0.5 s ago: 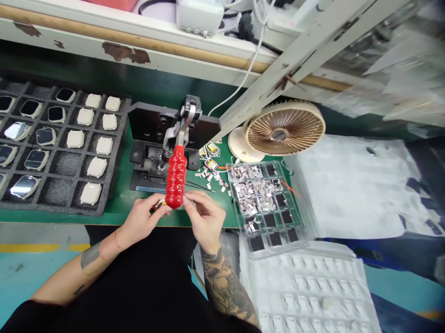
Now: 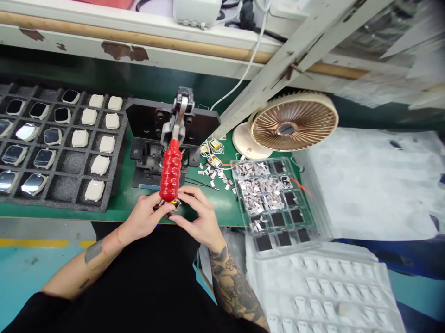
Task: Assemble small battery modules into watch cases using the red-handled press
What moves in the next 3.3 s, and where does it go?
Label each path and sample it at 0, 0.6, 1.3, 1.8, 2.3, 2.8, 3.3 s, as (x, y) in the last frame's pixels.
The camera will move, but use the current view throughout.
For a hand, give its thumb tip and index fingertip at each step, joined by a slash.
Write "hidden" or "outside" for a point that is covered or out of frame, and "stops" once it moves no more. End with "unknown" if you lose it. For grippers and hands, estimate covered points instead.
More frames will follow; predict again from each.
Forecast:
smartwatch case: (172, 204) (184, 205) (190, 213) (166, 204) (165, 198) (161, 198) (153, 203)
white watch back cover: hidden hidden (330, 301) (167, 201) (165, 195) (161, 195) (153, 202)
left hand: (174, 205)/(175, 205) (190, 211)/(184, 199) (198, 218)/(193, 199) (168, 210)/(166, 191) (162, 200)/(165, 185) (158, 199)/(162, 190) (160, 212)/(154, 199)
right hand: (172, 212)/(172, 195) (251, 263)/(257, 254) (336, 309)/(339, 298) (170, 209)/(168, 200) (172, 203)/(173, 189) (171, 197)/(169, 188) unknown

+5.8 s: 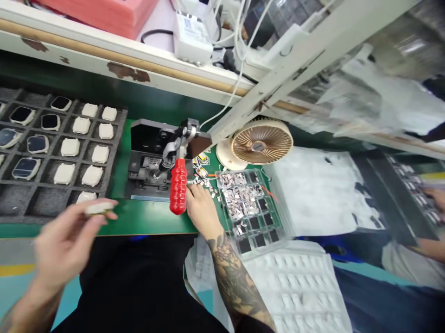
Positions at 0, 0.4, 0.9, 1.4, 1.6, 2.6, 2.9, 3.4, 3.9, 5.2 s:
black tweezers: hidden (204, 219) (197, 218) (197, 215) (197, 209) (243, 205) (231, 164) (186, 206) (183, 198) (183, 198)
smartwatch case: hidden hidden (156, 203) (158, 203) (158, 204) (166, 207) (161, 203) (164, 203) (164, 207) (167, 211)
thin white gasket ring: hidden hidden hidden hidden hidden (197, 210) (202, 110) stops
right hand: (188, 196)/(183, 188) (205, 206)/(198, 200) (178, 212)/(179, 206) (177, 209)/(176, 205) (178, 205)/(176, 203) (229, 202)/(228, 203) (229, 163)/(223, 155) (183, 214)/(187, 197) (232, 194)/(227, 189) (189, 206)/(184, 203)

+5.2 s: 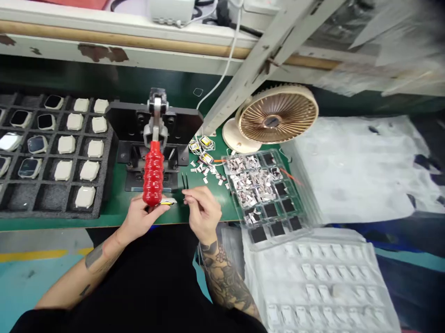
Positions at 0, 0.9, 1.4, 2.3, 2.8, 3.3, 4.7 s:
smartwatch case: (167, 202) (152, 195) (155, 199) (162, 206) (152, 202) (158, 205) (143, 192)
white watch back cover: hidden hidden (328, 293) (167, 211) (152, 200) (158, 203) (143, 191)
left hand: (168, 206)/(169, 202) (158, 200)/(152, 197) unknown
right hand: (189, 195)/(183, 193) (175, 217)/(182, 199) (318, 287)/(321, 277) (174, 218)/(169, 207) (162, 208)/(152, 199) (162, 203)/(159, 201) (163, 181)/(153, 172)

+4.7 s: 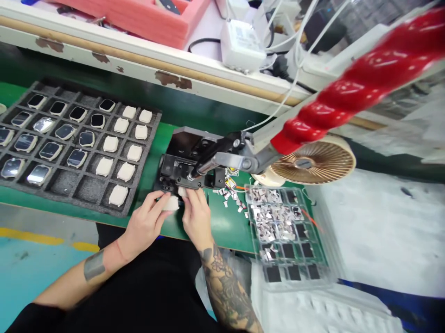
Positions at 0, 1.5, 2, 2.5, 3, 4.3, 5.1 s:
red press handle: (355, 85) (225, 191) (185, 193) stops
black tweezers: hidden hidden hidden (227, 240) (219, 227) (224, 198) (207, 205)
smartwatch case: (76, 158) (74, 156) (102, 171) (181, 206) (181, 209) (180, 210) (183, 214)
left hand: (168, 210)/(173, 194) (80, 160)/(75, 157) (110, 182)/(109, 164) (186, 208)/(184, 199) (183, 212)/(186, 202) (181, 211)/(179, 200) (183, 217)/(181, 207)
right hand: (188, 197)/(180, 185) (186, 203)/(208, 210) (209, 213)/(205, 201) (210, 225)/(209, 217) (194, 213)/(192, 210) (225, 202)/(222, 193) (270, 210)/(269, 208)

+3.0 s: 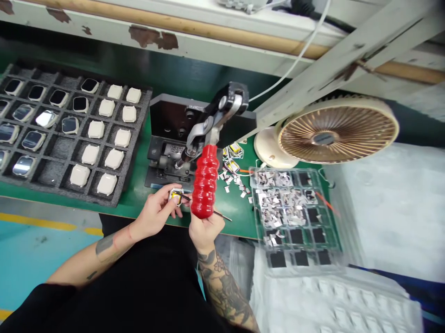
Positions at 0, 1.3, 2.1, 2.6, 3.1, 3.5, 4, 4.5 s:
black tweezers: (218, 213) (222, 181) (205, 190) stops
smartwatch case: (176, 196) (179, 198) (183, 203) (181, 209) (183, 210) (179, 210) (181, 209) hidden
left hand: (178, 199)/(182, 188) (175, 198)/(174, 187) (177, 204)/(177, 194) (181, 210)/(181, 205) (185, 214)/(184, 214) (183, 209)/(179, 213) (178, 209)/(172, 189) unknown
right hand: (190, 200)/(188, 196) (223, 187)/(220, 177) (278, 193)/(276, 191) (286, 201)/(287, 198) (189, 208)/(188, 208) (177, 219)/(179, 202) (259, 258)/(280, 253) outside

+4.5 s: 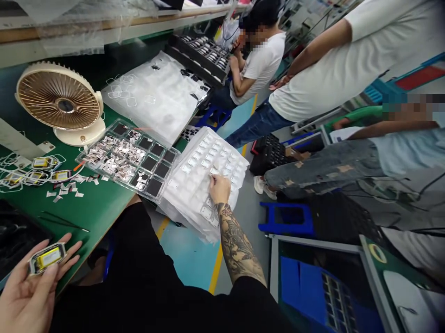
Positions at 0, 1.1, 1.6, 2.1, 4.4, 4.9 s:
smartwatch case: hidden (4, 288) outside (0, 306) hidden hidden
white watch back cover: (214, 173) (1, 286) outside outside hidden hidden
right hand: (213, 178)/(211, 176) (20, 277)/(7, 271) outside outside unknown

